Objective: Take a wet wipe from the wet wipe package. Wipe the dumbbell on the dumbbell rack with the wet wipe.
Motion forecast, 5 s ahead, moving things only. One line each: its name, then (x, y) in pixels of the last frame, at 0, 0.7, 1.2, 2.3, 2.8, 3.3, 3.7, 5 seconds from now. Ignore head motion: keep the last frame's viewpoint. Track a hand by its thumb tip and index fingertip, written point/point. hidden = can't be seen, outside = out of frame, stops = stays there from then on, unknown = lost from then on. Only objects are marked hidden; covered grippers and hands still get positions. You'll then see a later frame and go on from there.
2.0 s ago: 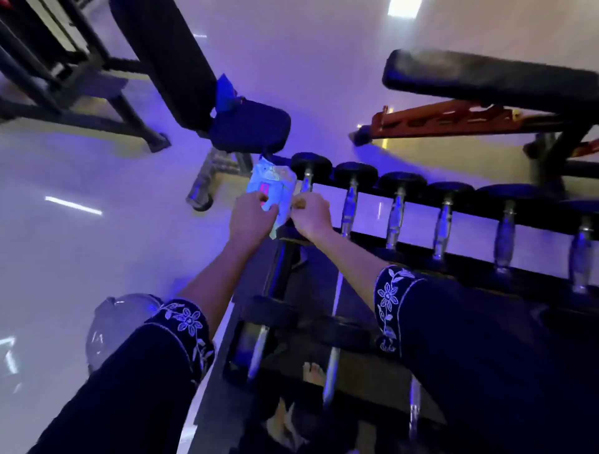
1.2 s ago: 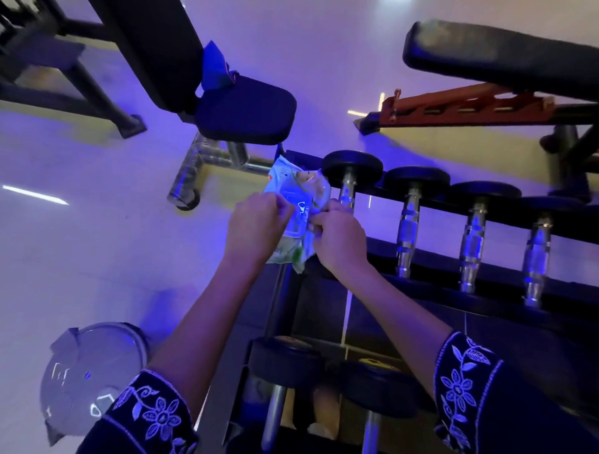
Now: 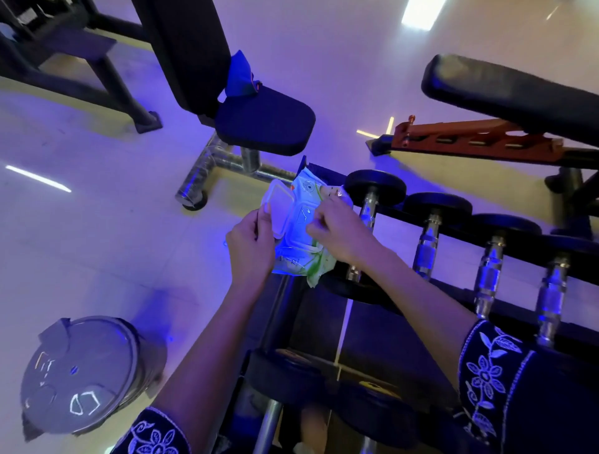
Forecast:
white wet wipe: hidden hidden (311, 227) (374, 243) (362, 241) (360, 240) (362, 232) (352, 246)
left hand: (266, 204)/(260, 235) (262, 204)/(261, 236) (267, 207)/(268, 235) (315, 247)/(318, 231) (366, 289)/(357, 271) (362, 302)/(356, 275) stops
right hand: (316, 226)/(322, 230) (311, 229)/(310, 223) (319, 214)/(329, 226) (386, 232)/(396, 226) (361, 241)/(367, 228) (365, 241)/(367, 237) (368, 235)/(367, 230) (370, 252)/(357, 245)

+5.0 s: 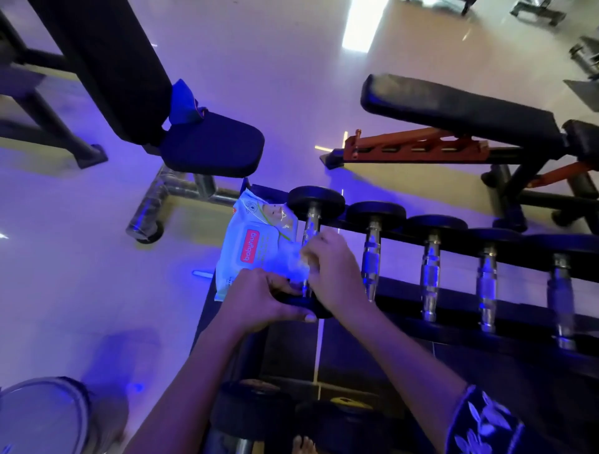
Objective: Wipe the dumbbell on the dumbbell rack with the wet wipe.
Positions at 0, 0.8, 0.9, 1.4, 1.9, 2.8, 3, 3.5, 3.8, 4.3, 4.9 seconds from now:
white wet wipe: (299, 261) (306, 244) (303, 257) (313, 234) (321, 230) (315, 265) (313, 235) (302, 260) (306, 234) (303, 261) (306, 225)
right hand: (318, 266)/(305, 260) (317, 232)/(320, 236) (306, 256)/(307, 248) (321, 227)/(317, 235) (318, 237)/(306, 231) (308, 271)/(321, 280) (311, 237)/(326, 250) (299, 266)/(300, 268) (317, 241)/(303, 239) (313, 266)/(314, 272) (319, 228)/(312, 232)

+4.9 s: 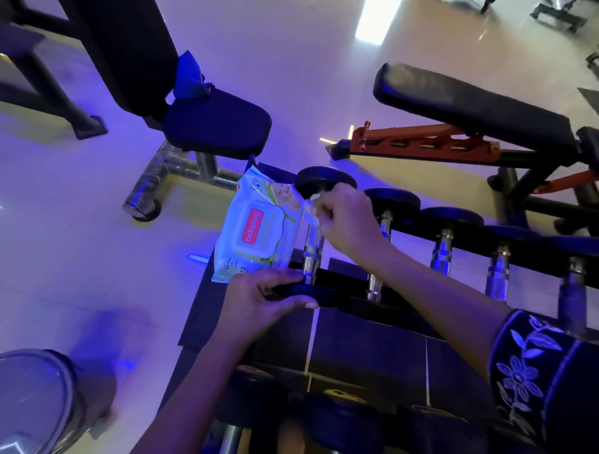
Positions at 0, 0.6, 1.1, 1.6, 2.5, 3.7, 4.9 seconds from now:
white wet wipe: (313, 210) (304, 261) (310, 231) (319, 235) (307, 263) (310, 251) (311, 223)
left hand: (314, 301)/(305, 274) (314, 302)/(301, 277) (313, 300)/(294, 276) (315, 298)/(295, 274) (296, 263)/(284, 283) (288, 261)/(278, 285) (287, 260)/(278, 284)
right hand: (326, 213)/(319, 217) (313, 263)/(306, 260) (319, 228)/(319, 230) (323, 230)/(327, 233) (309, 270)/(315, 270) (310, 249)/(317, 251) (315, 219)/(318, 219)

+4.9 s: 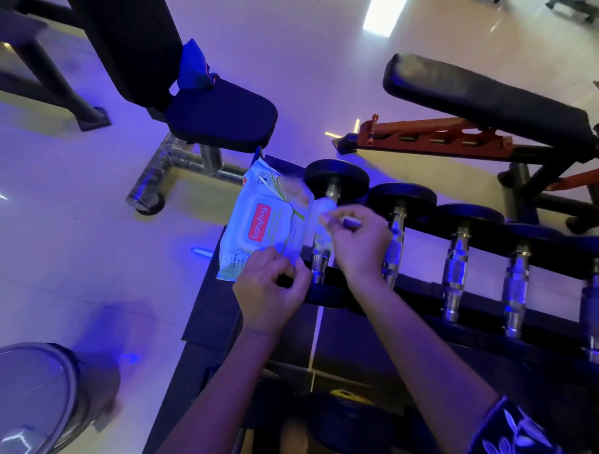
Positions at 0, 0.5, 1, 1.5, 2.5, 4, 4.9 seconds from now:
white wet wipe: (321, 219) (368, 233) (385, 265) (388, 251) (397, 255) (389, 254) (403, 229)
left hand: (296, 258)/(286, 283) (311, 258)/(297, 281) (390, 325)/(388, 292) (392, 331)/(382, 292) (386, 329)/(384, 296) (387, 328)/(383, 297) (389, 329)/(379, 292)
right hand: (325, 214)/(329, 215) (383, 227)/(379, 217) (393, 279)/(392, 266) (408, 259)/(394, 248) (404, 254)/(400, 252) (399, 262)/(390, 256) (416, 230)/(405, 217)

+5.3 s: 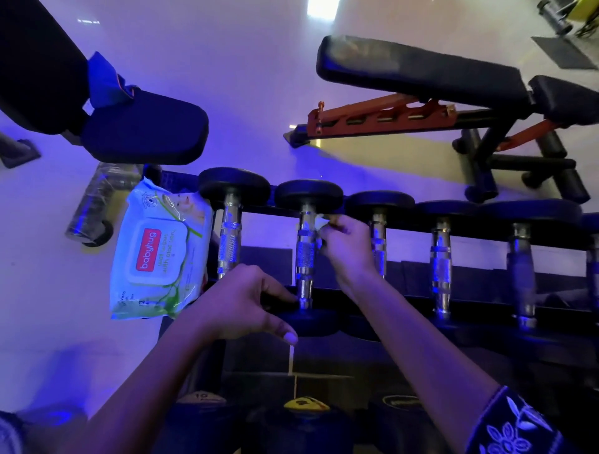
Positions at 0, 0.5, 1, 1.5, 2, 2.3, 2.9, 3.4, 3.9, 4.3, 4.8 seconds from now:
white wet wipe: (321, 226) (321, 244) (313, 249) (314, 262) (308, 281) (307, 262) (306, 277) (307, 282) (297, 272) (293, 253) (301, 276)
right hand: (321, 229)/(312, 228) (321, 257)/(318, 245) (313, 243)/(313, 234) (313, 256)/(315, 247) (310, 274)/(310, 267) (312, 254)/(311, 248) (323, 278)/(309, 272) (324, 288)/(309, 286) (310, 276)/(298, 277) (305, 256)/(292, 255) (310, 273)/(289, 267)

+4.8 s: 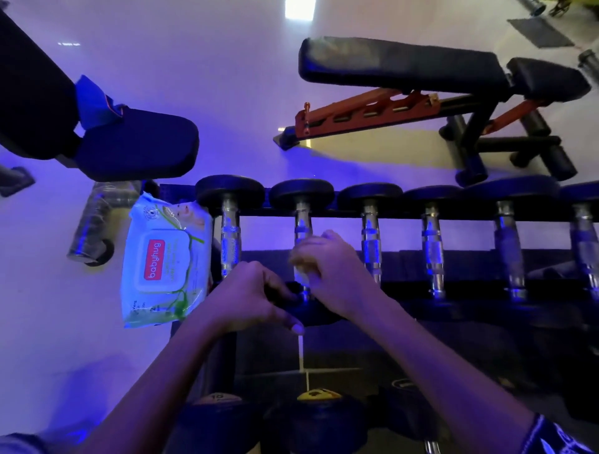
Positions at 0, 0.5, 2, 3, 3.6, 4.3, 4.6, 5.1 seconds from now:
white wet wipe: (301, 271) (388, 259) (374, 251) (369, 221) (374, 247) (370, 262) (376, 235) (375, 219)
left hand: (304, 331)/(299, 300) (367, 299)/(359, 274) (380, 333)/(362, 293) (374, 326)/(362, 289) (371, 325)/(359, 288) (373, 324)/(358, 287) stops
right hand: (309, 267)/(289, 264) (385, 247)/(384, 243) (389, 255)/(370, 245) (385, 234)/(368, 223) (388, 259)/(371, 243) (382, 274)/(367, 259) (385, 240)/(372, 226) (388, 228)/(377, 218)

